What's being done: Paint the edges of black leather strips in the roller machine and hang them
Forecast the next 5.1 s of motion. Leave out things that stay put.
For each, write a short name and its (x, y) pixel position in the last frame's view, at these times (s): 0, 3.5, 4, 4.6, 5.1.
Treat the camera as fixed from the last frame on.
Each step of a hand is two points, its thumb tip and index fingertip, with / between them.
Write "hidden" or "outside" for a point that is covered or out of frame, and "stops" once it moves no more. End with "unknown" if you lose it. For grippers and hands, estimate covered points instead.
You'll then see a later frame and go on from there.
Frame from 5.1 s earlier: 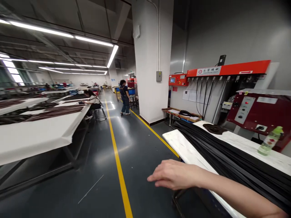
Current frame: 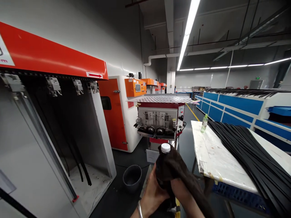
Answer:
dark plastic paint bottle: (164, 170) (206, 132) stops
white bottle cap: (165, 148) (208, 120) stops
dark brown cloth: hidden hidden (215, 155) (216, 162) (229, 143)

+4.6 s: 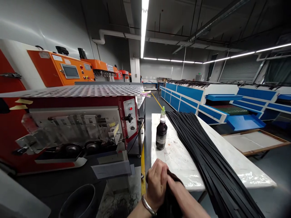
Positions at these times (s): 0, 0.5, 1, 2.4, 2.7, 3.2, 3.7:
dark plastic paint bottle: (161, 136) (161, 136) (161, 136) (139, 158) (149, 157) (152, 160) (155, 162)
white bottle cap: (163, 121) (163, 121) (163, 121) (142, 142) (149, 137) (151, 142) (153, 143)
dark brown cloth: (169, 194) (184, 149) (165, 131) (170, 163) (179, 166) stops
left hand: (160, 163)/(166, 168) (155, 155)/(157, 149) (159, 147)/(150, 137) (148, 165)/(140, 155) (153, 163)/(146, 152) (155, 168)/(150, 155) (159, 180)/(156, 159)
right hand: (165, 188)/(160, 185) (189, 135)/(185, 127) (165, 114)/(167, 118) (170, 158)/(167, 147) (150, 141)/(160, 140) (150, 143)/(162, 145) (161, 148)/(164, 149)

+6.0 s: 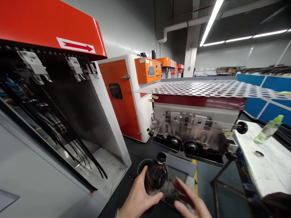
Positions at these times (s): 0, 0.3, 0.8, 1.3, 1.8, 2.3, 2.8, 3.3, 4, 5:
dark plastic paint bottle: (156, 176) (152, 165) (156, 161) (156, 159) (156, 157) (156, 156) (157, 155) (157, 154) (157, 154) (157, 152)
left hand: (161, 194)/(158, 172) (157, 183)/(155, 163) (157, 177)/(158, 161) (159, 173)/(161, 161) (158, 171)/(159, 160) (158, 169)/(160, 160) (157, 169)/(159, 161) (159, 167)/(161, 159) (160, 166)/(160, 159) (160, 163)/(159, 159)

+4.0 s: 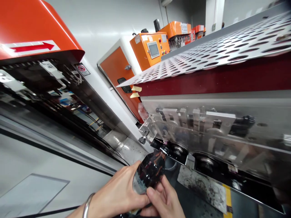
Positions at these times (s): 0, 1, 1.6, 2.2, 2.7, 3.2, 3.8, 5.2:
left hand: (149, 195)/(152, 181) (147, 193)/(149, 182) (145, 194)/(149, 182) (146, 191)/(148, 181) (146, 192)/(149, 181) (146, 192)/(149, 180) (146, 193)/(149, 181) (150, 196)/(155, 173)

